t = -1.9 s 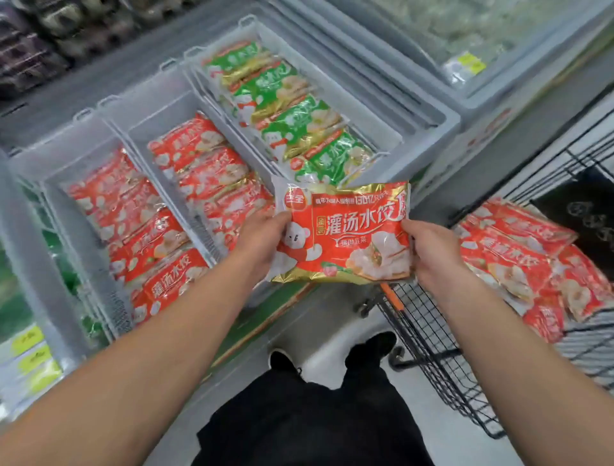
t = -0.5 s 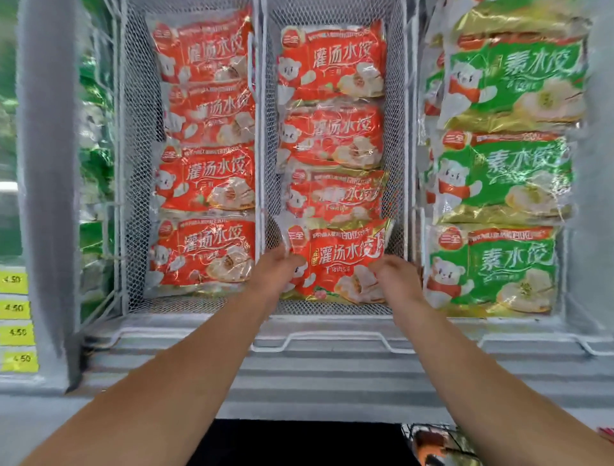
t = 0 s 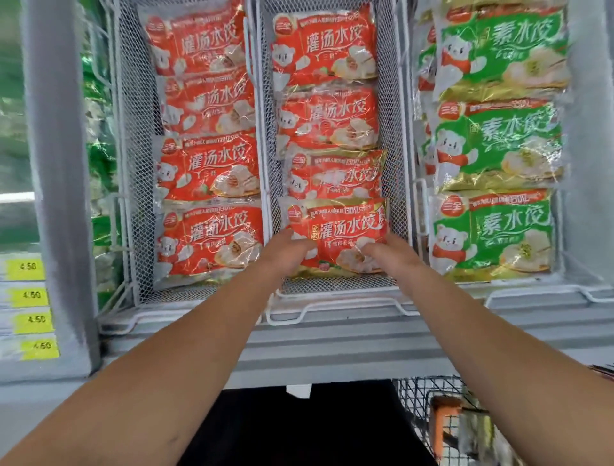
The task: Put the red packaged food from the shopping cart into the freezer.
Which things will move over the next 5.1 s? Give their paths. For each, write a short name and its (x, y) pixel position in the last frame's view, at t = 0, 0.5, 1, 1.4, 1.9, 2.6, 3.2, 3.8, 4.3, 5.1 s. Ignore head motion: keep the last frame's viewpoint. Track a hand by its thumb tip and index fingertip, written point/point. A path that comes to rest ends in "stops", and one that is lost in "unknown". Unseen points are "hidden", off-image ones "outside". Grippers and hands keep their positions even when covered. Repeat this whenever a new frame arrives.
red dumpling bag with silver trim: outside outside outside outside outside outside outside outside outside (212, 366)
left hand: (317, 241)/(307, 235) (296, 318)/(299, 284) outside outside outside (582, 456)/(573, 428) (552, 440)/(554, 446) outside outside (87, 358)/(56, 376)
right hand: (362, 251)/(363, 241) (395, 334)/(420, 308) outside outside outside outside outside outside outside (300, 423)/(276, 437)

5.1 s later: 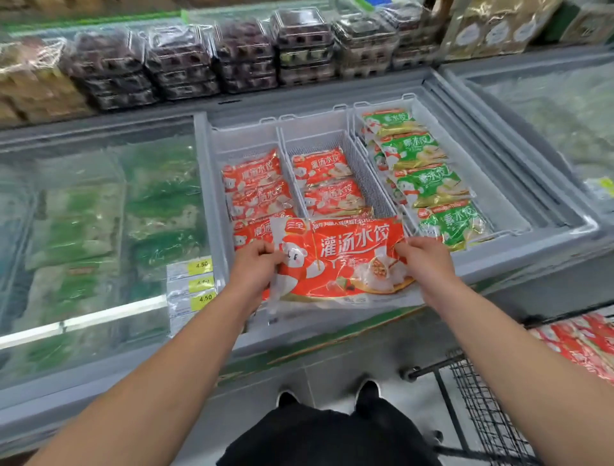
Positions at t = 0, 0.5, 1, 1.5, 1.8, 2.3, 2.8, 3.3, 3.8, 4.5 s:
red dumpling bag with silver trim: (341, 259) (334, 226) (343, 190) (343, 210) stops
left hand: (285, 254)/(278, 255) (287, 222)/(283, 222) (313, 182)/(313, 180) (324, 206)/(327, 204) (340, 200)/(328, 208) (332, 195)/(324, 195) (354, 246)/(349, 239) (480, 343)/(463, 323) outside outside
right hand: (397, 247)/(389, 254) (378, 203)/(372, 208) (378, 169)/(375, 175) (361, 190)/(359, 192) (354, 197)/(357, 197) (366, 196)/(368, 192) (405, 253)/(406, 248) (534, 386)/(530, 373) outside outside

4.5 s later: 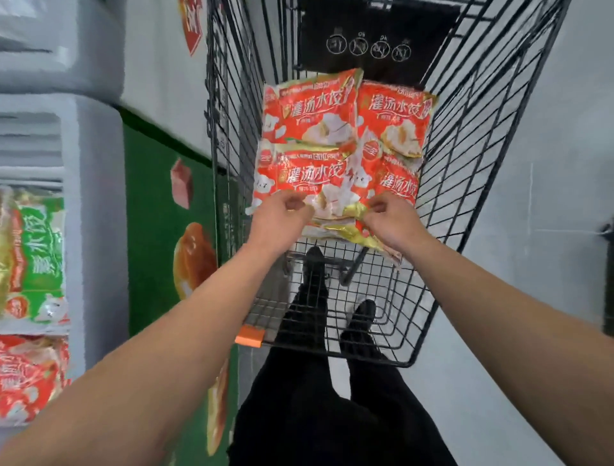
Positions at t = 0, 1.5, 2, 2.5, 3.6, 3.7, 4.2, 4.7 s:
red dumpling bag with gold trim: (305, 178) (337, 198) (331, 192) (328, 200) (293, 344) (263, 386) outside outside
left hand: (311, 206)/(305, 196) (284, 170)/(285, 178) (290, 200)/(288, 194) (286, 200)/(287, 197) (207, 457)/(221, 442) outside outside outside
right hand: (361, 213)/(366, 201) (387, 176)/(388, 186) (377, 194)/(371, 179) (368, 178)/(365, 182) (378, 326)/(373, 337) (336, 371)/(335, 383) outside outside

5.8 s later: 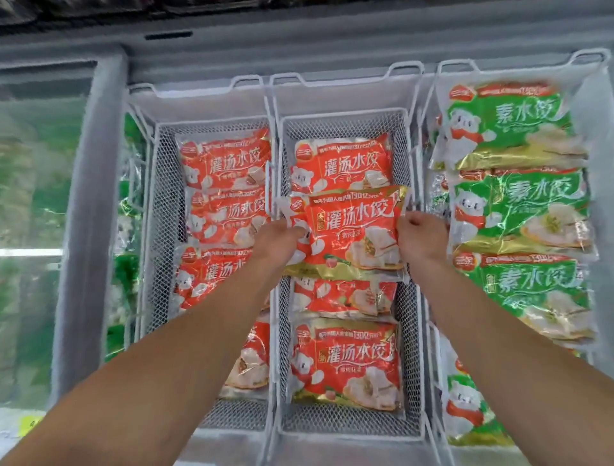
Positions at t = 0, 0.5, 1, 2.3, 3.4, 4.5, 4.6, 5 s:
left hand: (306, 233)/(307, 231) (315, 228)/(313, 223) (273, 317)/(269, 285) outside outside outside outside outside
right hand: (405, 220)/(396, 233) (372, 232)/(369, 220) (355, 326)/(372, 293) outside outside outside outside outside

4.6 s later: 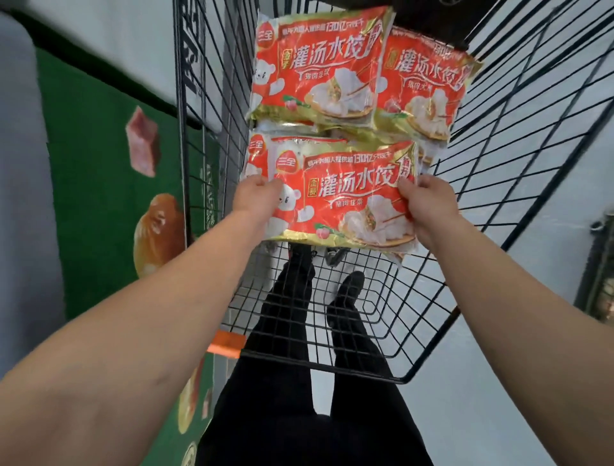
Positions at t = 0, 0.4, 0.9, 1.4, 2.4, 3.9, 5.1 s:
red dumpling bag with gold trim: (341, 192) (350, 238) (230, 386) outside outside outside outside
left hand: (278, 182)/(280, 189) (281, 255)/(281, 267) outside outside outside outside outside
right hand: (398, 180)/(396, 186) (425, 228)/(423, 236) (299, 436)/(301, 434) outside outside outside outside

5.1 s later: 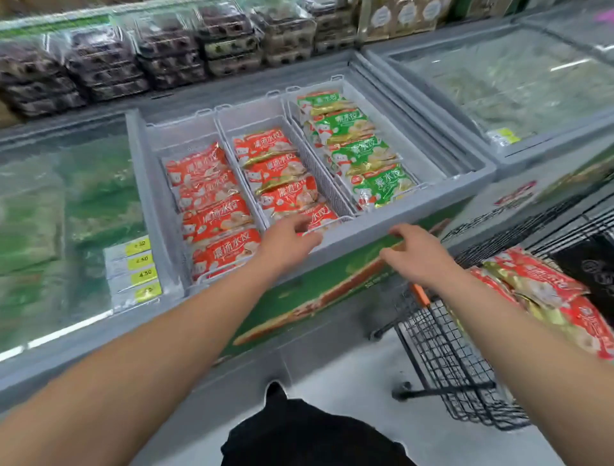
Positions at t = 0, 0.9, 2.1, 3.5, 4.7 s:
red dumpling bag with gold trim: hidden (577, 349) (540, 350) (537, 309) (460, 348)
left hand: (321, 234)/(312, 216) (523, 298)/(505, 287) (524, 326)/(524, 324) (490, 301)/(496, 305) (356, 350)/(369, 361)
right hand: (381, 250)/(388, 229) (571, 330)/(573, 327) (552, 333)/(548, 333) (589, 316)/(580, 314) (487, 279)/(484, 283)

